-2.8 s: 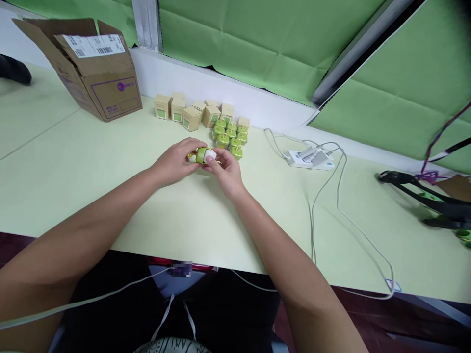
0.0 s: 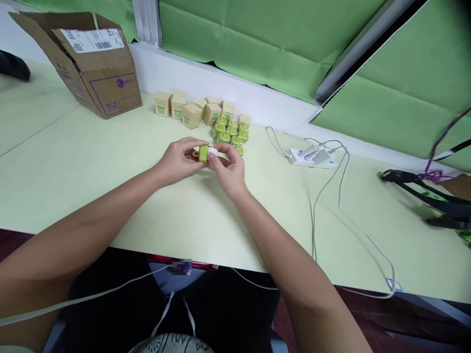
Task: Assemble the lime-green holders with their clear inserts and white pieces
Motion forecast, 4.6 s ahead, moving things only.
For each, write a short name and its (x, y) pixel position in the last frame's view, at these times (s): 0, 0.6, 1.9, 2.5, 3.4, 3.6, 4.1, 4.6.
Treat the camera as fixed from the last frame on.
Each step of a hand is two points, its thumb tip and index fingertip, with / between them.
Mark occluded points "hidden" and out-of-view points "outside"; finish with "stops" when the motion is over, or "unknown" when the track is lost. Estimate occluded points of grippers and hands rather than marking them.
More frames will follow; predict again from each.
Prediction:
left hand: (211, 164)/(210, 146) (210, 151)/(211, 144) (206, 151)/(211, 141) (199, 145)/(205, 140) (200, 144)/(205, 141) (201, 145)/(205, 141) stops
right hand: (209, 153)/(213, 150) (212, 150)/(213, 147) (205, 156)/(210, 138) (201, 162)/(207, 141) (209, 156)/(211, 140) (211, 155)/(211, 141) (217, 154)/(213, 142) (217, 157)/(216, 145)

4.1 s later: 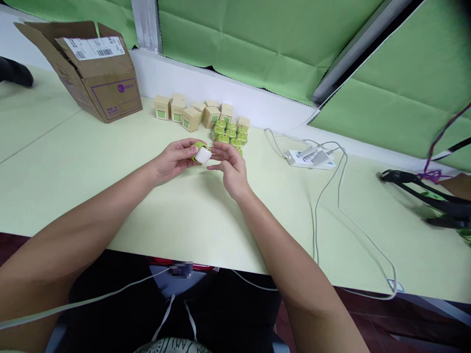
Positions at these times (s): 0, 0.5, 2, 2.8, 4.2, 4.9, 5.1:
lime-green holder with white piece: (202, 153) (202, 154) (200, 164) (208, 161) (221, 154) (210, 157) (207, 159)
left hand: (201, 148)/(205, 146) (203, 148)/(205, 147) (205, 173)/(206, 155) (212, 173)/(213, 152) (197, 164)/(194, 156) (203, 172)/(207, 157) (203, 171)/(207, 157)
right hand: (217, 157)/(212, 145) (216, 159)/(215, 147) (207, 166)/(204, 154) (214, 151)/(214, 156) (228, 146)/(227, 152) (218, 150)/(218, 155) (215, 153)/(214, 157)

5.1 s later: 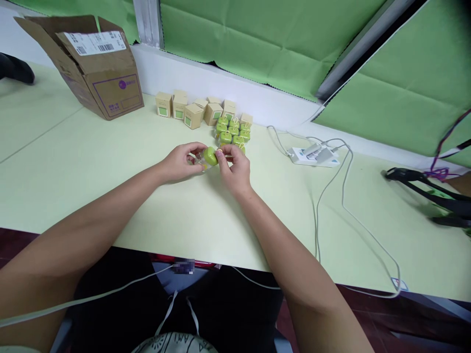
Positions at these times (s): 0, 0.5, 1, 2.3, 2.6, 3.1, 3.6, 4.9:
lime-green holder with white piece: (210, 156) (208, 159) (205, 160) (169, 134) (160, 121) (162, 112) stops
clear plastic insert: (202, 162) (205, 167) hidden (171, 142) (163, 130) (164, 120) stops
lime-green holder: (239, 148) (239, 148) (239, 148) (239, 148) (239, 148) (239, 148) (238, 150) (224, 157)
clear plastic insert: hidden hidden (238, 156) (238, 156) (238, 156) (237, 157) (236, 157) (200, 153)
left hand: (206, 168)/(210, 155) (207, 170)/(213, 155) (210, 169)/(213, 159) (176, 140)/(177, 133) (168, 127)/(168, 120) (174, 115)/(165, 109) (174, 110)/(159, 98) (205, 160)/(202, 144)
right hand: (218, 151)/(217, 154) (212, 154)/(213, 157) (208, 158)/(208, 160) (207, 165)/(202, 162) (215, 161)/(209, 157) (222, 156)/(216, 151) (240, 145)/(241, 144) (228, 150)/(230, 153)

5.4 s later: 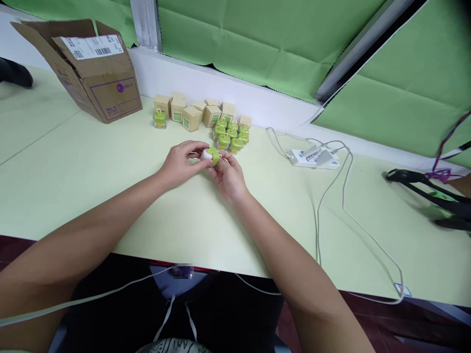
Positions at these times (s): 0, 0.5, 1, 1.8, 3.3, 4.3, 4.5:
white rounded piece: (206, 155) (206, 157) (206, 158) (204, 159) (195, 148) (195, 163) (194, 163)
left hand: (213, 162)/(210, 148) (205, 162)/(215, 153) (207, 162)/(213, 158) (206, 162)/(210, 159) (197, 153)/(204, 144) (200, 161)/(202, 163) (200, 160)/(203, 162)
right hand: (214, 154)/(219, 154) (209, 152)/(208, 150) (207, 154)/(207, 154) (204, 153)/(205, 153) (221, 144)/(220, 148) (203, 160)/(205, 153) (203, 161)/(205, 153)

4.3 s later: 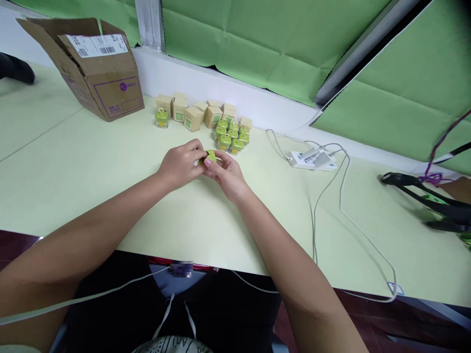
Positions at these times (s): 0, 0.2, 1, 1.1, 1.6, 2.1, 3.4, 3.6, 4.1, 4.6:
lime-green holder: (210, 156) (211, 156) (210, 156) (211, 156) (208, 155) (207, 152) (211, 159) (212, 159) (221, 159) (228, 160)
white rounded piece: (197, 163) (196, 163) (196, 164) (196, 164) (195, 162) (192, 154) (196, 160) (196, 160) (194, 157) (197, 164)
right hand: (205, 160)/(207, 153) (205, 160)/(207, 153) (206, 159)/(206, 155) (206, 158)/(209, 155) (209, 153)/(209, 156) (212, 153)/(210, 152) (206, 160)/(204, 153) (206, 160)/(204, 154) (220, 150)/(217, 147) (215, 156)/(225, 160)

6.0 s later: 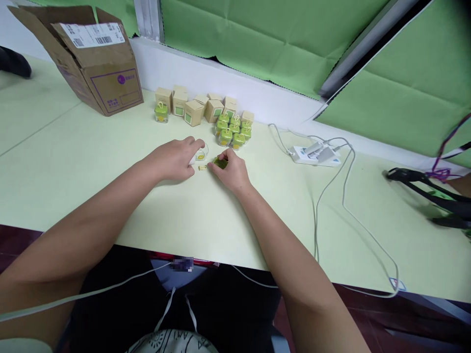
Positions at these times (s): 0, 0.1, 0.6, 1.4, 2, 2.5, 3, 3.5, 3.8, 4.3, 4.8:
lime-green holder: (222, 163) (221, 163) (219, 165) (219, 165) (219, 165) (219, 165) (219, 166) (215, 160) (209, 160) (204, 157) (205, 159)
tiny yellow piece: (202, 168) (202, 168) (202, 168) (219, 159) (231, 154) (222, 159) (222, 163) hidden hidden hidden hidden
left hand: (189, 168)/(201, 153) (188, 169)/(200, 157) (184, 129)/(183, 131) (183, 136)/(166, 142) (180, 135)/(170, 139) (182, 137)/(172, 141) (185, 138)/(175, 142) (202, 164)/(210, 150) (209, 168)/(219, 150) (202, 163)/(215, 149) (202, 161)/(215, 152)
right hand: (210, 164)/(221, 161) (209, 163)/(221, 161) (230, 148)/(233, 151) (204, 170)/(198, 173) (231, 149)/(235, 153) (224, 156)/(223, 159) (225, 163)/(223, 163) (221, 157)/(219, 156) (216, 155)/(212, 153) (210, 154)/(205, 156) (209, 156)/(204, 162)

